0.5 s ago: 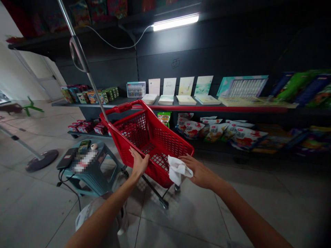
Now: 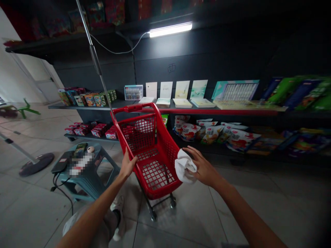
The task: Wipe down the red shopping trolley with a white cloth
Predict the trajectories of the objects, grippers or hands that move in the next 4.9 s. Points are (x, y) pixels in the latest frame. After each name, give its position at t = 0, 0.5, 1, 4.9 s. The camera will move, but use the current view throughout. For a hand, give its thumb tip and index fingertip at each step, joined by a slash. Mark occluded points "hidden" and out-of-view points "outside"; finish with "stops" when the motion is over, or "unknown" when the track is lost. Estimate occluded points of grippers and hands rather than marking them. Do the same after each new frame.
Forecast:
red shopping trolley: (149, 155) (154, 154) (155, 159) (168, 153)
white cloth: (185, 167) (187, 161) (183, 152) hidden
right hand: (186, 166)/(181, 160) (192, 159)/(185, 153) (187, 154)/(182, 146) unknown

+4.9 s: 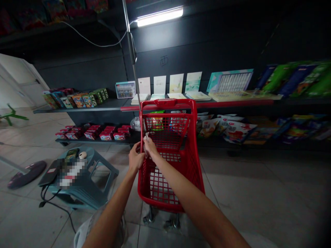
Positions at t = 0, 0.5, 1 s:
red shopping trolley: (167, 155) (168, 157) (171, 167)
white cloth: hidden (147, 156) (150, 163)
left hand: (145, 155)/(144, 142) (143, 144)/(139, 138) (146, 149)/(144, 135)

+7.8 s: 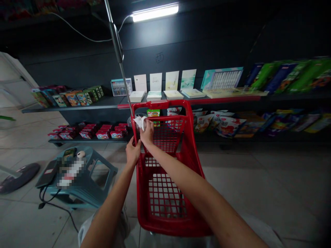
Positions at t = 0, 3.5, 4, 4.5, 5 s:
white cloth: (140, 123) hidden (167, 209) (164, 211) (187, 175)

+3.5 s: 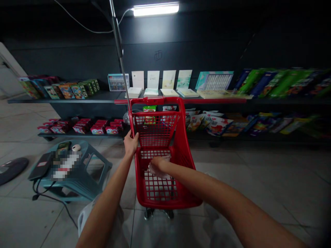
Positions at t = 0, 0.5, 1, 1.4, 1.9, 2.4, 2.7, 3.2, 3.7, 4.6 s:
red shopping trolley: (159, 153) (159, 154) (159, 154) (161, 153) (160, 158) (160, 155) (158, 153) (157, 144) (158, 136) (158, 133)
white cloth: hidden (159, 198) (157, 198) (179, 167) (173, 152) (175, 179) (168, 161) (183, 131) (185, 120) (160, 149)
left hand: (138, 134)/(135, 129) (139, 133)/(136, 129) (140, 134)/(138, 129) (138, 136)/(138, 131) (137, 137)/(136, 127) (134, 130)/(133, 125) (191, 188)/(183, 184) (168, 186)/(163, 186) (156, 167)/(147, 173) (156, 160)/(148, 164)

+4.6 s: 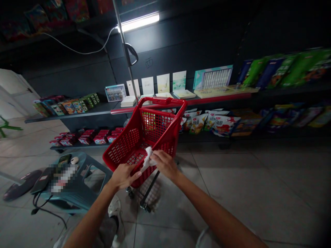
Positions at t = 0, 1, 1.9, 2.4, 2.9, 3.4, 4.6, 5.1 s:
white cloth: (148, 158) (142, 164) (178, 146) (142, 177) (130, 182) (165, 147) (148, 172) (158, 161)
left hand: (141, 172)/(135, 176) (132, 159)/(125, 173) (133, 164)/(126, 173) (134, 164)/(126, 174) (135, 167)/(127, 174) (133, 168)/(125, 174) (134, 160)/(131, 167) (128, 162)/(124, 167)
right hand: (156, 161)/(148, 159) (141, 169)/(141, 160) (175, 146)/(176, 144) (140, 176)/(140, 172) (127, 187)/(126, 184) (168, 141)/(170, 141) (147, 172)/(146, 169) unknown

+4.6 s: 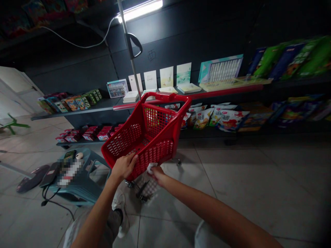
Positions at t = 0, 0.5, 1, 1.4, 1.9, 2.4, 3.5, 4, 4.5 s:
red shopping trolley: (146, 138) (145, 140) (143, 138) (148, 138) (152, 138) (150, 139) (142, 136) (141, 134) (140, 134)
white cloth: (152, 168) (161, 157) (172, 144) (182, 133) (182, 154) (181, 148) (165, 151) (163, 152) (162, 153)
left hand: (137, 156)/(135, 163) (131, 158)/(128, 163) (137, 154)/(136, 156) (136, 155)/(135, 156) (128, 149)/(128, 152) (143, 150)/(140, 139) (151, 146)/(142, 135) (151, 144)/(141, 133) (152, 143)/(142, 133)

